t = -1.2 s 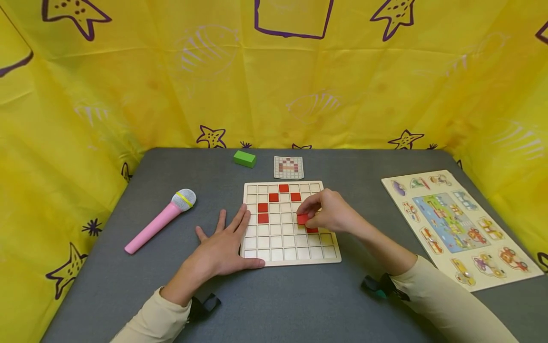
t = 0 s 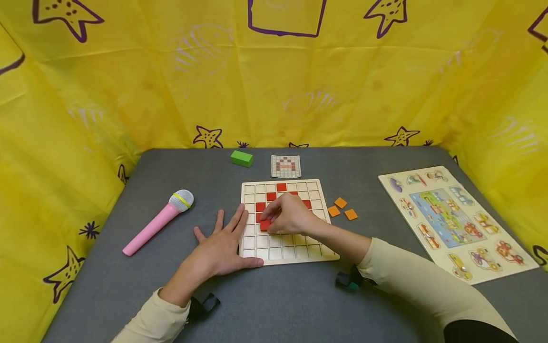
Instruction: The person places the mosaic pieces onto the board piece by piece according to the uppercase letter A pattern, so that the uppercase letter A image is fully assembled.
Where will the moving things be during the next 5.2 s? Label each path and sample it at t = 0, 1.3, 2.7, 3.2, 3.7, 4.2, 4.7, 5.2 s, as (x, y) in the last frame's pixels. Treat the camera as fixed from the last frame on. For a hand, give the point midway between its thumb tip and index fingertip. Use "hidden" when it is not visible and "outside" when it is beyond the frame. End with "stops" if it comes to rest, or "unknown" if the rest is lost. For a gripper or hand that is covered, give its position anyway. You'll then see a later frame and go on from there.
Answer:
right hand: (263, 229) (258, 233) (296, 211) (321, 203) (335, 201) stops

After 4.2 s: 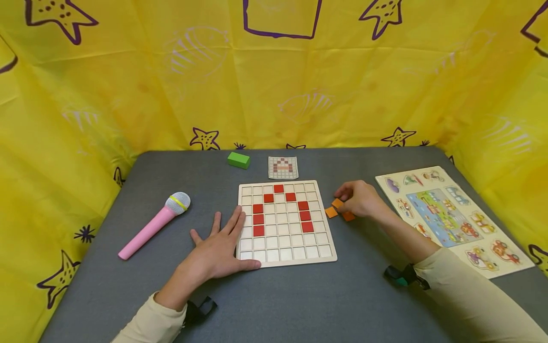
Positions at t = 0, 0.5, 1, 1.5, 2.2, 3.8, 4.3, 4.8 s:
orange square mosaic tile: (337, 204) (338, 202) (335, 199) (328, 198) (308, 200) (271, 217) stops
right hand: (334, 205) (336, 204) (334, 201) (327, 199) (304, 202) (270, 220) stops

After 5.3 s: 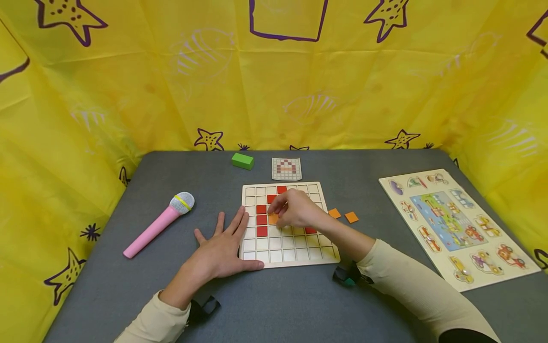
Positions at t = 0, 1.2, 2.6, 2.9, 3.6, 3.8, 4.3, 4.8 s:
orange square mosaic tile: (334, 213) hidden (334, 214) (334, 214) (332, 209) (330, 208) (321, 208) (308, 208)
right hand: (271, 223) (309, 209) (334, 216) (333, 217) (331, 212) (328, 210) (318, 211) (305, 211)

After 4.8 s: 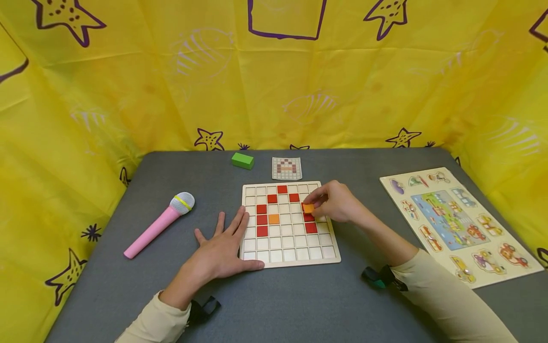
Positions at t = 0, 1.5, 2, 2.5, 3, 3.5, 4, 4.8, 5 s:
orange square mosaic tile: (308, 208) (286, 217) stops
right hand: (305, 211) (283, 221) (282, 223) (282, 222) (293, 216) (311, 215) (328, 213) (345, 218) (347, 219)

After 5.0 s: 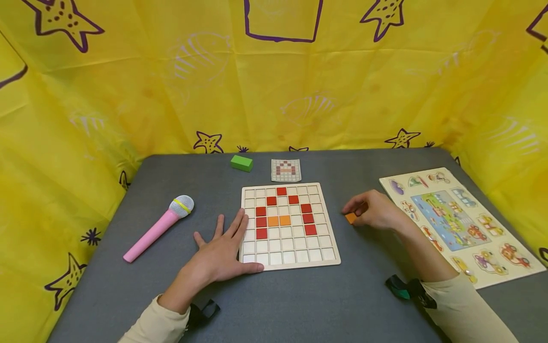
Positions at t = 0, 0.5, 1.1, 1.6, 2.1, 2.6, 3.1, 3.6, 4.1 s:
orange square mosaic tile: (351, 217) (352, 218) (349, 218) (347, 217) (336, 212) (322, 210) (309, 211) (301, 216) (298, 218)
right hand: (346, 220) (350, 221) (348, 220) (346, 219) (334, 214) (318, 212) (307, 214) (300, 218) (297, 220)

